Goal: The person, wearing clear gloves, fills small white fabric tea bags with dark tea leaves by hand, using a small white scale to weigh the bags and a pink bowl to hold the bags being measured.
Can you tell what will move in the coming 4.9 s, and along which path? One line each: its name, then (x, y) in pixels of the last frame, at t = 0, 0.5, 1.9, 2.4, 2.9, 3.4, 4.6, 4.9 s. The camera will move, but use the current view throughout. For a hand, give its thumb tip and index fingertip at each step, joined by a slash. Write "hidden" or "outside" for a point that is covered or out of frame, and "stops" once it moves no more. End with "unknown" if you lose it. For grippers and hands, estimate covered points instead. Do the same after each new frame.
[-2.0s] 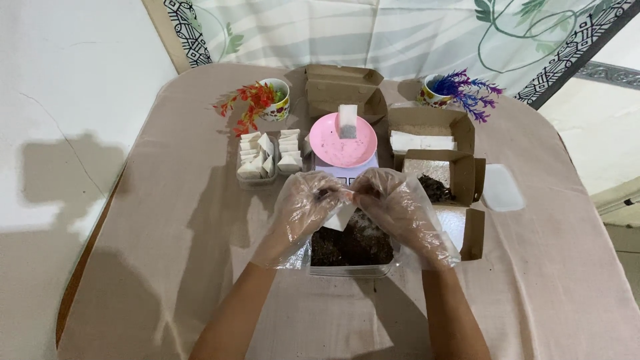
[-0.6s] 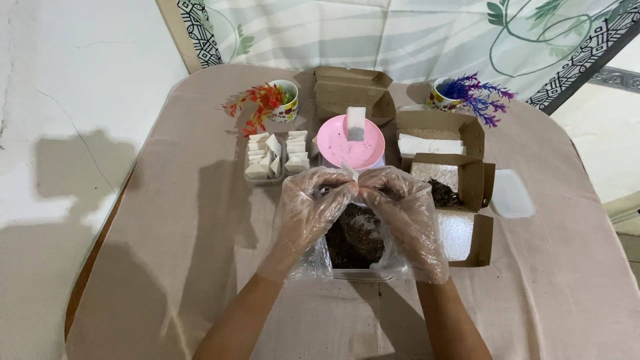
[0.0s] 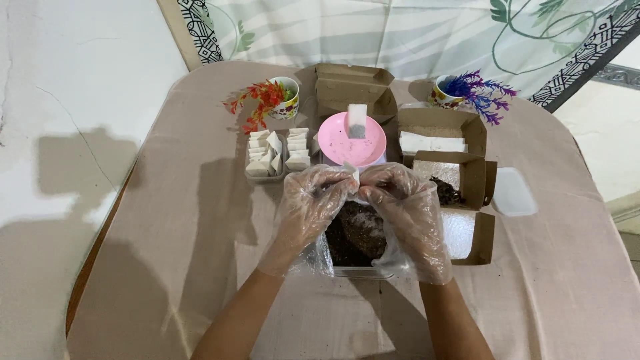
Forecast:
right hand: (353, 187)/(357, 185) (357, 181)/(360, 179) (344, 192)/(354, 185) (352, 185)/(357, 180) (353, 174)/(356, 178) (360, 179)/(361, 184) (373, 180)/(361, 180) (359, 182)/(360, 180)

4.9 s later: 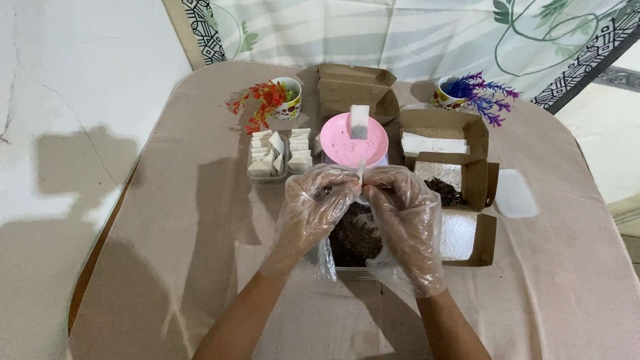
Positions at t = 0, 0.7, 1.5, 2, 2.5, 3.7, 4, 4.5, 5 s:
right hand: (362, 182)/(363, 180) (355, 188)/(364, 186) (368, 178)/(371, 182) (368, 176)/(374, 178) (371, 175)/(374, 177) (353, 185)/(367, 183) (363, 178)/(372, 177) (357, 183)/(363, 186) (349, 193)/(351, 194)

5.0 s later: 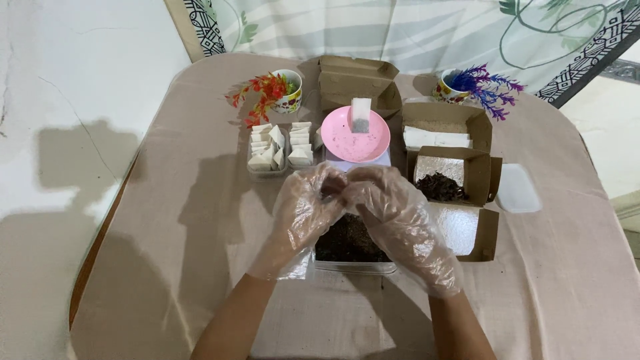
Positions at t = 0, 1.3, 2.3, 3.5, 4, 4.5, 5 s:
white fabric tea bag: hidden (356, 195) (358, 184) (370, 169) (363, 168) (365, 168) (349, 158)
left hand: (361, 193)/(356, 189) (357, 199)/(361, 187) (349, 192)/(349, 179) (343, 168)/(354, 163) (346, 169)/(359, 164) (336, 166)/(355, 160) (331, 160)/(337, 158)
right hand: (351, 189)/(352, 190) (373, 182)/(374, 182) (367, 180)/(374, 179) (371, 190)/(372, 165) (365, 189)/(375, 151) (371, 183)/(381, 163) (396, 169)/(384, 170)

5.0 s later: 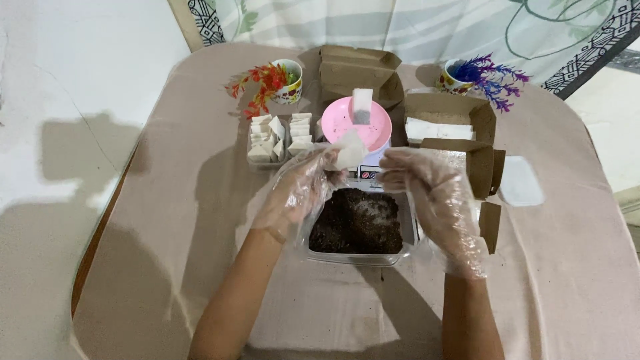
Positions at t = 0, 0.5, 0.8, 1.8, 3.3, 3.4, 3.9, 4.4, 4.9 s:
white fabric tea bag: (349, 151) (338, 143) (339, 141) (338, 141) (340, 143) (341, 143) (342, 144) (347, 154) (354, 169)
left hand: (331, 153)/(337, 151) (309, 146)/(326, 141) (324, 147)/(328, 142) (322, 148)/(325, 143) (320, 147)/(327, 142) (319, 147)/(329, 144) (326, 149)/(330, 144) (333, 139)/(335, 155) (335, 162)/(342, 167)
right hand: (396, 162)/(384, 163) (345, 203)/(331, 201) (360, 205)/(360, 200) (365, 223)/(362, 205) (380, 239)/(380, 221) (376, 233)/(374, 215) (360, 235)/(361, 211) (358, 219)/(362, 206) (370, 214)/(367, 207)

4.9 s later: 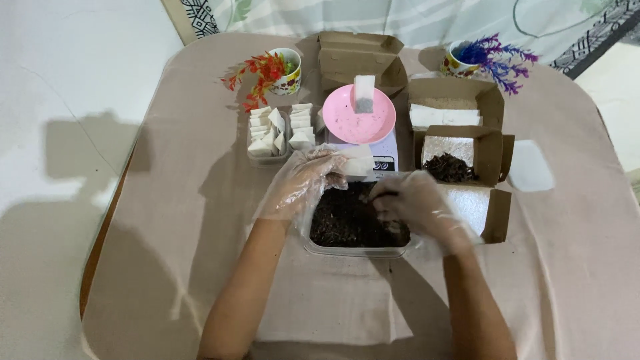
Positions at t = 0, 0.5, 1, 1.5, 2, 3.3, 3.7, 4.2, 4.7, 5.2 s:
white fabric tea bag: (357, 161) (375, 179) (370, 184) (371, 186) (373, 186) (354, 165) (356, 168) (367, 180) (370, 186) (371, 187)
small black spoon: (384, 196) (413, 178) (407, 182) (398, 190) (396, 191) hidden hidden (401, 183) (395, 191) (393, 191)
left hand: (338, 154)/(345, 159) (366, 173)/(364, 172) (355, 183)/(362, 184) (357, 181)/(367, 178) (368, 184)/(367, 184) (340, 164)/(346, 167) (348, 159)/(352, 169) (352, 195)/(359, 184) (360, 183)/(364, 186) (360, 183)/(365, 183)
right hand: (375, 206)/(371, 199) (400, 183)/(395, 180) (399, 185)/(395, 181) (402, 191)/(389, 186) (398, 198)/(391, 184) (363, 210)/(359, 202) (369, 210)/(360, 203) (388, 185)/(390, 185) (399, 190)/(387, 183) (388, 196)/(387, 187)

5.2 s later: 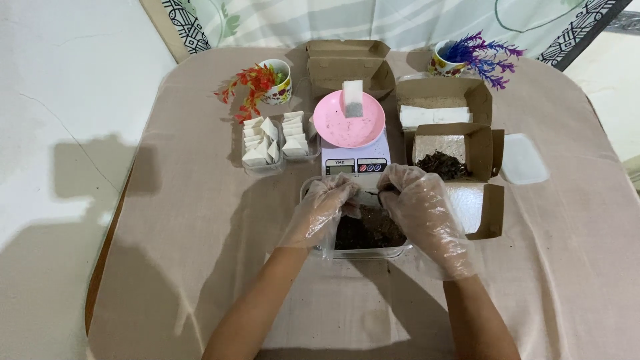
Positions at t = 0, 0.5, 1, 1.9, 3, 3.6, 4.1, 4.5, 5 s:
white fabric tea bag: (365, 189) (355, 180) (349, 175) (362, 188) (363, 181) (374, 181) (361, 187) (353, 186) (358, 182)
small black spoon: (383, 191) (373, 188) (378, 188) (387, 190) (388, 183) (398, 185) hidden hidden hidden
left hand: (353, 186)/(359, 186) (342, 173)/(348, 178) (339, 173)/(343, 172) (352, 185)/(350, 186) (349, 180)/(351, 182) (345, 183)/(356, 180) (350, 187)/(349, 181) (347, 179)/(348, 178) (344, 182)/(341, 185)
right hand: (379, 197)/(377, 188) (386, 201)/(377, 199) (358, 204)/(357, 200) (380, 192)/(378, 189) (375, 193)/(378, 195) (378, 192)/(378, 192) (376, 201)/(370, 195) (364, 208)/(365, 196) (364, 200)/(363, 201)

